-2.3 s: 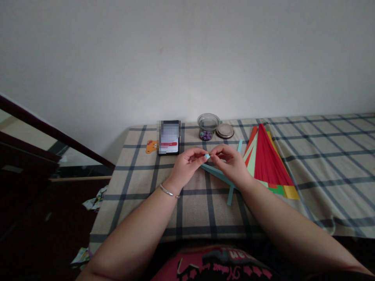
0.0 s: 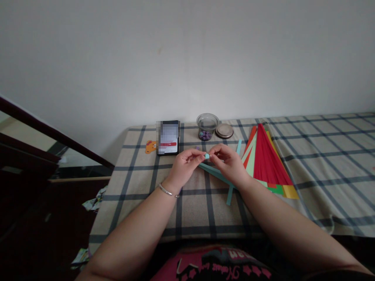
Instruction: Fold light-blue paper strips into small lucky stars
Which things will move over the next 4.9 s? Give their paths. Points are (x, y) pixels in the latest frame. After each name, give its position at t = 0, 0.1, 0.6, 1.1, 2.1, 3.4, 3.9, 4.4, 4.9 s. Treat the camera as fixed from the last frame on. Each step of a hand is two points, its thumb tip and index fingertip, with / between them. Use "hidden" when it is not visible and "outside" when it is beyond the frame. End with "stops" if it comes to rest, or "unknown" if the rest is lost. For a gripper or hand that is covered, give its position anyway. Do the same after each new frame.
small light-blue paper star: (207, 156) (207, 156) (206, 155) (206, 156) (206, 156) (206, 154) (206, 155) (207, 155) (211, 147)
left hand: (205, 157)/(205, 155) (206, 158)/(205, 153) (205, 157)/(205, 153) (207, 158)/(205, 155) (208, 158)/(204, 156) (203, 155)/(205, 152) (203, 155)/(204, 151) (202, 155)/(204, 155) (202, 165)/(203, 159)
right hand: (208, 155)/(210, 157) (208, 155)/(210, 157) (209, 157)/(211, 159) (209, 158)/(210, 159) (208, 158)/(210, 159) (209, 156)/(209, 156) (207, 158)/(209, 156) (208, 159)/(208, 156) (210, 147)/(212, 150)

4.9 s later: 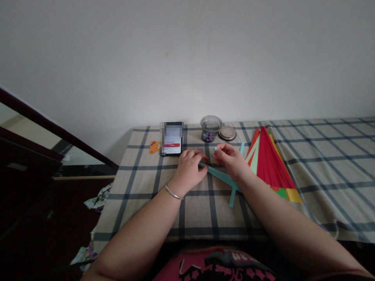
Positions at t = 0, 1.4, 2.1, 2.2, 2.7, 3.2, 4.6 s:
left hand: (206, 166)/(207, 160) (207, 161)/(204, 154) (207, 156)/(200, 149) (207, 156)/(200, 149) (205, 155)/(200, 149) (207, 155)/(203, 153) (199, 150)/(201, 153)
right hand: (214, 149)/(216, 152) (214, 144)/(215, 142) (209, 160)/(208, 161) (209, 159)/(208, 161) (212, 157)/(210, 160) (211, 157)/(217, 161) (210, 159)/(211, 161)

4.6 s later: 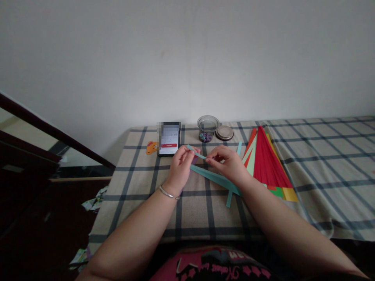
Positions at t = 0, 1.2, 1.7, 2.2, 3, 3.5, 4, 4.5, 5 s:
left hand: (195, 151)/(197, 153) (210, 163)/(206, 159) (200, 152)/(198, 151) (201, 153)/(202, 152) (208, 159)/(206, 155) (204, 157)/(206, 153) (202, 155)/(205, 154) (203, 153)/(200, 154) (205, 156)/(205, 155)
right hand: (206, 159)/(207, 161) (210, 153)/(215, 162) (214, 148)/(217, 158) (206, 159)/(209, 159) (207, 158)/(209, 158) (207, 157)/(207, 158) (208, 157)/(209, 158) (206, 157)/(208, 159) (207, 159)/(208, 151)

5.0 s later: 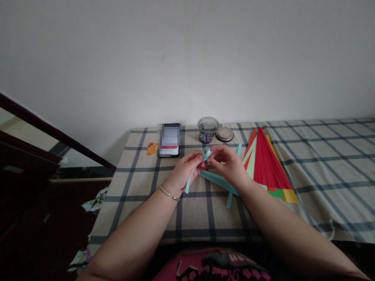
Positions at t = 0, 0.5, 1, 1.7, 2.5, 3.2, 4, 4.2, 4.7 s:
right hand: (208, 160)/(208, 152) (209, 160)/(206, 155) (207, 160)/(206, 156) (208, 156)/(208, 158) (207, 158)/(209, 159) (213, 152)/(216, 156) (212, 154)/(217, 157) (208, 158)/(213, 160) (207, 158)/(212, 162)

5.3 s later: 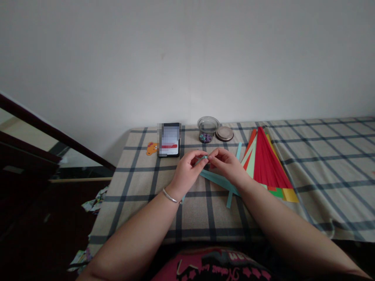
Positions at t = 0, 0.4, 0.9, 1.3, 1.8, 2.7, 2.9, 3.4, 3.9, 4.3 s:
left hand: (207, 159)/(206, 155) (207, 157)/(205, 158) (207, 159)/(207, 158) (207, 159)/(203, 164) (205, 158)/(203, 159) (204, 156)/(203, 156) (204, 156)/(203, 155) (206, 158)/(207, 157) (209, 161)/(210, 161) (206, 160)/(211, 158)

